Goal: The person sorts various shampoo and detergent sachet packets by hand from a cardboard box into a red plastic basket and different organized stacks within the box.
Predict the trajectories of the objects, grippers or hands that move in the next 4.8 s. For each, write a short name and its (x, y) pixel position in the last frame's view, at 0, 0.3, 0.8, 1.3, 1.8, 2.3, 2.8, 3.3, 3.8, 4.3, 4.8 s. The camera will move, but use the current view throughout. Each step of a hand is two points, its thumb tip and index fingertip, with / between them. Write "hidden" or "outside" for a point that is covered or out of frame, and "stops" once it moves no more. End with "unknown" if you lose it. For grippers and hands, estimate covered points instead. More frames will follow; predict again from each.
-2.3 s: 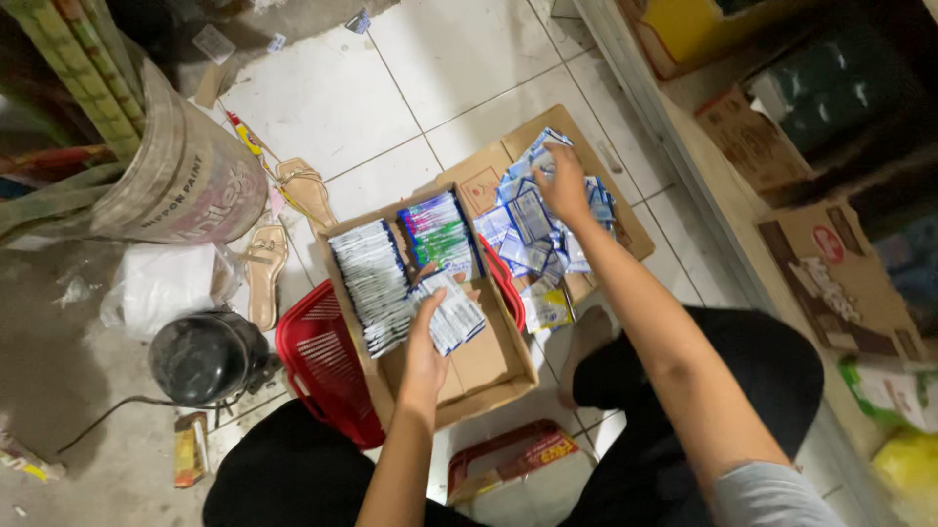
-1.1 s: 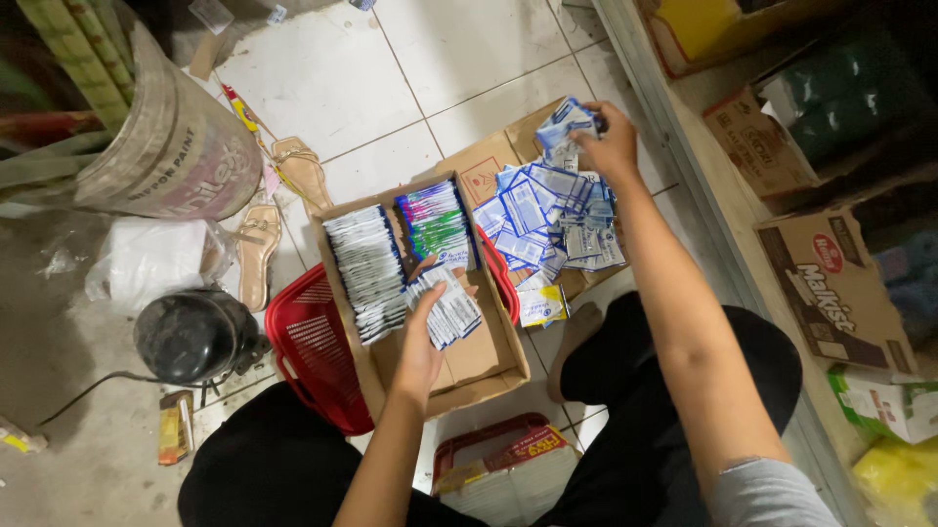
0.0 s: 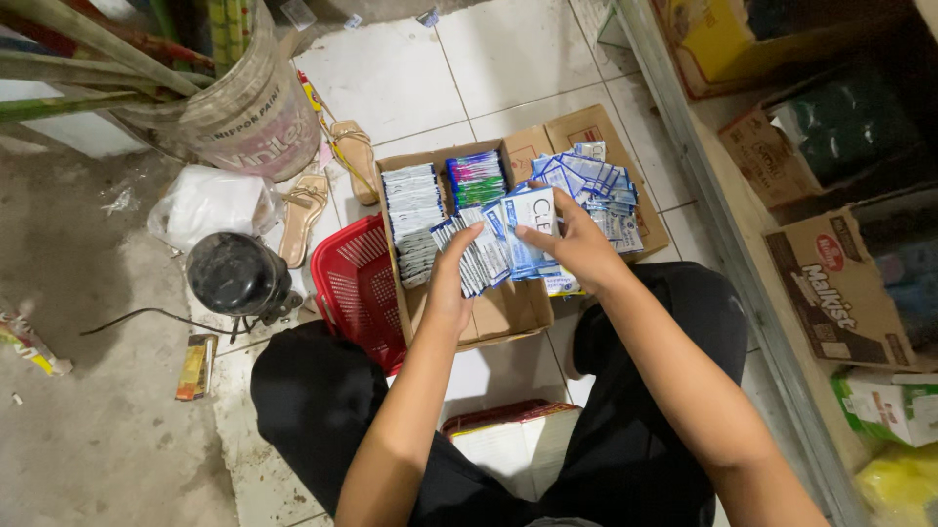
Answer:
strip of Clear shampoo sachets: (525, 230) (513, 225) (502, 247) (515, 253) (517, 246) (528, 228) (537, 236) (531, 234) (547, 233) (541, 220) (540, 223)
left hand: (475, 228)/(488, 222) (499, 231)/(495, 214) (471, 222)/(488, 215) (485, 234)/(507, 228) (494, 236)/(500, 220) (491, 233)/(487, 213) (490, 236)/(495, 224) (481, 230)/(485, 213) (496, 234)/(496, 216) (496, 231)/(497, 219) (491, 229)/(504, 221)
right hand: (518, 233)/(523, 186) (505, 237)/(526, 174) (505, 315)/(491, 215) (508, 309)/(514, 177) (510, 291)/(518, 190) (523, 247)/(527, 212) (534, 243)/(526, 215) (538, 238)/(533, 219) (548, 236)/(547, 211) (549, 220)/(559, 211) (536, 225)/(531, 207)

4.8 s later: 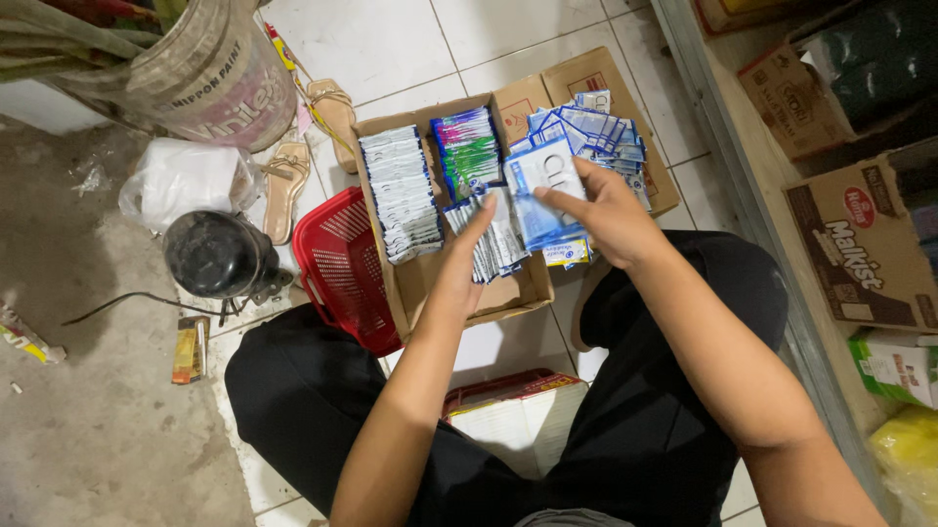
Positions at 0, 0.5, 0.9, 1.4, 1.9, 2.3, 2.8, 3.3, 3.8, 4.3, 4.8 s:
stack of white and blue sachets: (488, 236) (485, 227) (508, 243) (503, 258) (466, 262) (417, 272) (416, 289) (400, 295) (394, 288) (410, 269) (416, 253)
strip of Clear shampoo sachets: (545, 192) (513, 219) hidden hidden hidden hidden hidden hidden hidden hidden hidden
left hand: (490, 201)/(505, 189) (488, 205)/(504, 193) (475, 199)/(524, 204) (491, 206)/(513, 205) (491, 229)/(473, 203) (455, 234)/(414, 226) (409, 261)/(425, 244) (390, 282)/(373, 256) (406, 295)/(376, 252) (411, 276)/(397, 234) (420, 271)/(402, 229)
right hand: (541, 195)/(535, 173) (505, 276)/(507, 173) (517, 299)/(520, 149) (503, 304)/(519, 155) (507, 295)/(497, 167) (462, 299)/(450, 217) (440, 297)/(444, 248) (432, 304)/(412, 272) (422, 301)/(410, 249) (427, 295)/(434, 225) (426, 282)/(448, 209)

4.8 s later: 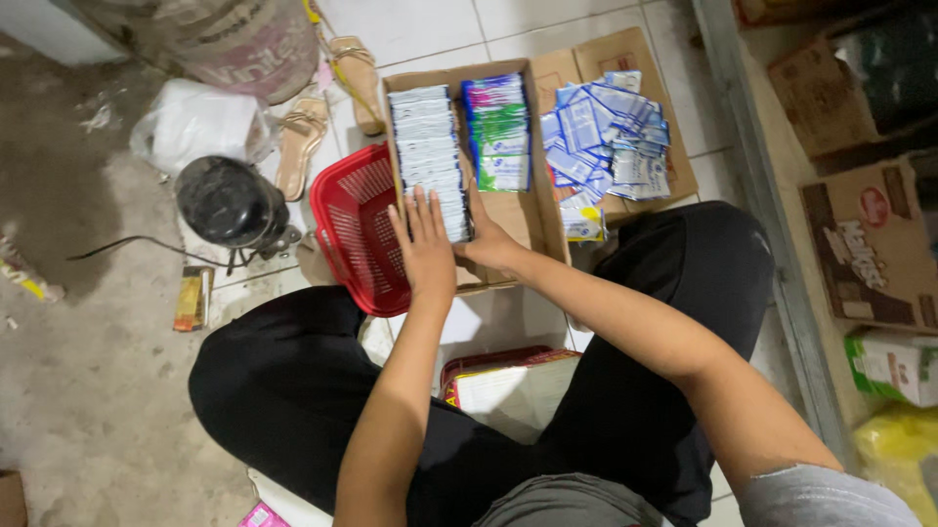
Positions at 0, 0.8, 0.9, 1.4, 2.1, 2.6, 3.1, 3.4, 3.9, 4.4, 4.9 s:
stack of white and blue sachets: (447, 214) (433, 232) stops
yellow and white shampoo sachet: (583, 221) (583, 221) (585, 216) (643, 164) (620, 197) (601, 214) (611, 177) (588, 223) (555, 193) (538, 183) (541, 167)
silver and blue sachet: hidden hidden hidden (568, 180) (591, 190) (592, 204) (594, 219) stops
left hand: (442, 237)/(430, 192) (557, 225)/(555, 191) (565, 218)/(566, 185) (560, 202)/(557, 175) (545, 203)/(545, 194) (543, 211)/(546, 204) (539, 191)/(545, 183) (550, 210)/(555, 205) (516, 199)/(524, 197) (499, 194)/(510, 190) (489, 171)/(510, 159)
right hand: (449, 248)/(477, 177) (576, 233)/(606, 215) (581, 229)/(603, 215) (614, 184)/(606, 178) (617, 209)/(623, 204) (599, 220)/(616, 212) (614, 194)/(608, 190) (565, 208)/(566, 178) (598, 137)/(615, 111) (602, 155)/(607, 133) (574, 205)/(544, 177)

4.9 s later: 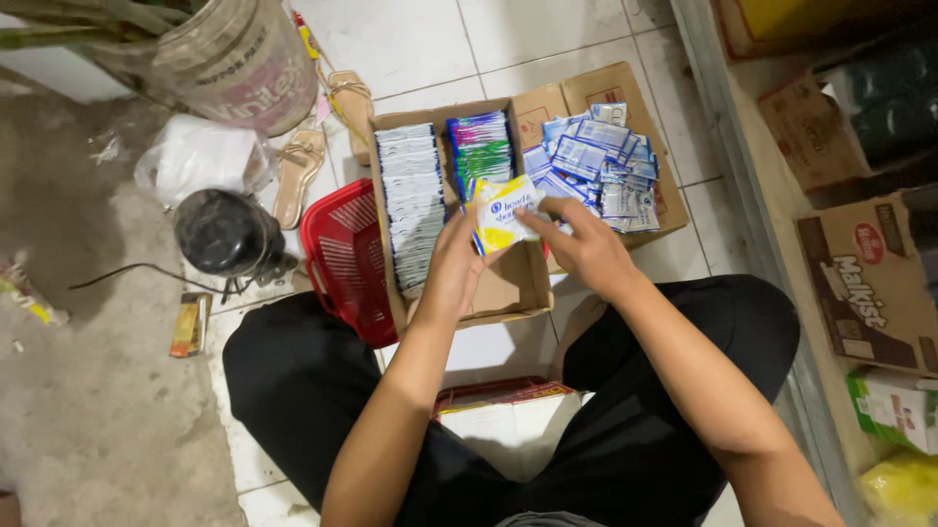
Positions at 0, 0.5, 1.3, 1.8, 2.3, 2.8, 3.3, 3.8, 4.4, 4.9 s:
yellow and white shampoo sachet: (507, 214) (520, 209) (481, 254) (490, 258) (489, 257) (489, 251) (480, 245) (503, 255) (497, 248) (513, 255)
yellow and white shampoo sachet: hidden hidden (559, 200) (584, 169) (560, 198) (561, 193) (527, 189) (545, 246) (536, 215) (527, 253)
left hand: (469, 209)/(492, 195) (469, 209)/(487, 197) (490, 216)/(486, 208) (492, 221)/(499, 215) (494, 223)/(503, 212) (506, 222)/(505, 202) (503, 217)/(492, 201) (524, 245)/(517, 207) (466, 199)/(504, 193) (501, 205)/(531, 206)
right hand: (555, 240)/(523, 214) (521, 219)/(525, 189) (568, 221)/(565, 204) (606, 178)/(601, 167) (577, 218)/(567, 195) (585, 195)/(575, 181) (548, 186)/(546, 176) (560, 262)/(551, 248) (533, 224)/(535, 199) (504, 312)/(517, 176)

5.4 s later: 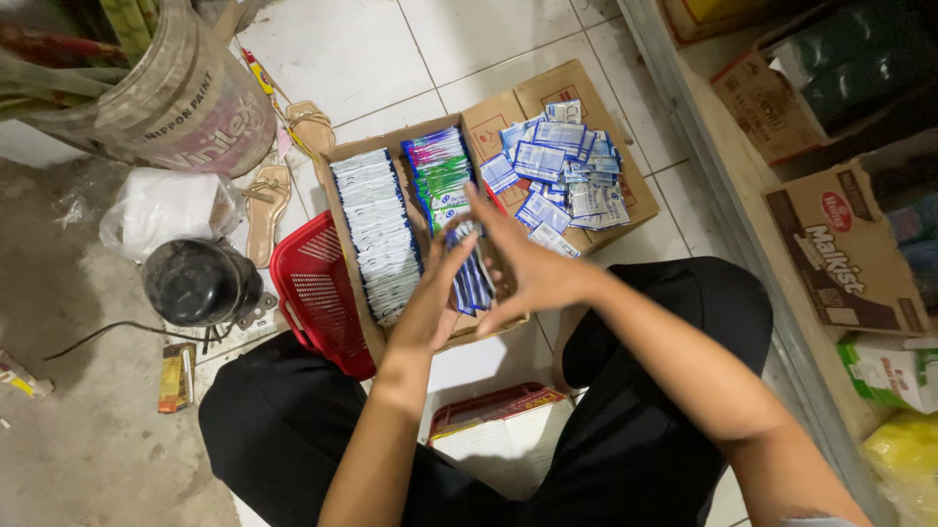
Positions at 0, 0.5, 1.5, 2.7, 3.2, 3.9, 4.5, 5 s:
yellow and white shampoo sachet: (467, 274) (453, 270) (439, 256) (449, 264) (445, 261) (459, 263) (456, 254) (466, 260)
yellow and white shampoo sachet: hidden hidden (533, 215) (520, 195) (516, 203) (462, 262) hidden hidden
pink and white shampoo sachet: hidden hidden hidden hidden hidden hidden (549, 142) (519, 210)
left hand: (467, 241)/(467, 214) (456, 237)/(469, 234) (447, 231)/(432, 205) (456, 244)/(444, 220) (462, 242)/(429, 207) (469, 244)/(455, 215) (463, 234)/(453, 209) (467, 235)/(464, 215)
right hand: (487, 332)/(477, 197) (561, 199)/(537, 157) (478, 271)/(464, 253) (519, 210)/(515, 191) (526, 197)/(527, 176) (520, 173)/(521, 153) (538, 174)/(531, 162) (545, 208)/(532, 198)

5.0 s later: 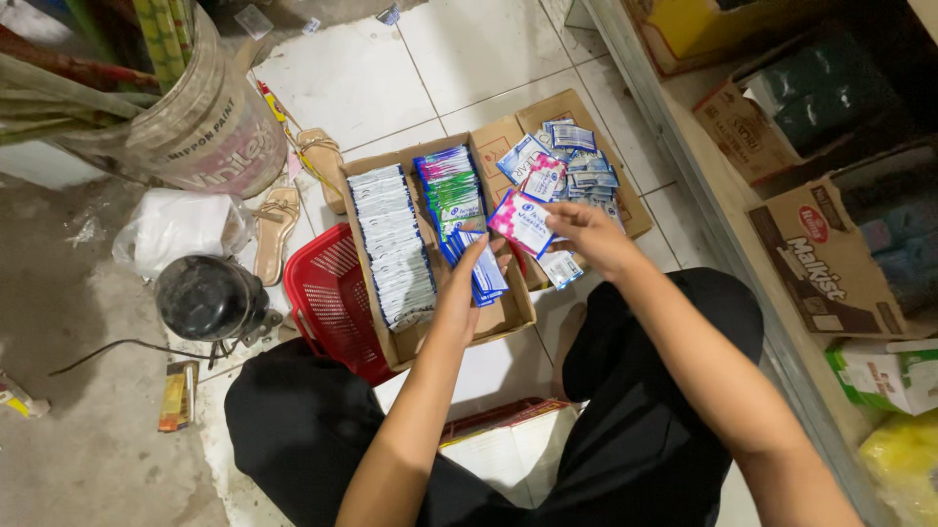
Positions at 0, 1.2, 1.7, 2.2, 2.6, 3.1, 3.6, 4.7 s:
yellow and white shampoo sachet: (478, 266) (475, 268) (485, 262) (494, 268) (492, 263) (489, 259) (493, 251) (460, 245)
pink and white shampoo sachet: (573, 138) (580, 149) (567, 158) (546, 233) (533, 221) stops
left hand: (480, 242)/(475, 225) (477, 245)/(471, 231) (496, 244)/(476, 218) (502, 246)/(497, 225) (496, 241)/(491, 222) (477, 228)/(486, 218) (484, 232)/(467, 223) (412, 271)/(435, 263)
right hand: (550, 220)/(536, 213) (566, 173)/(571, 153) (581, 151)/(574, 146) (556, 223)/(560, 212) (577, 219)/(616, 195) (583, 211)/(617, 195) (497, 272)/(502, 234) (478, 252)/(469, 220)

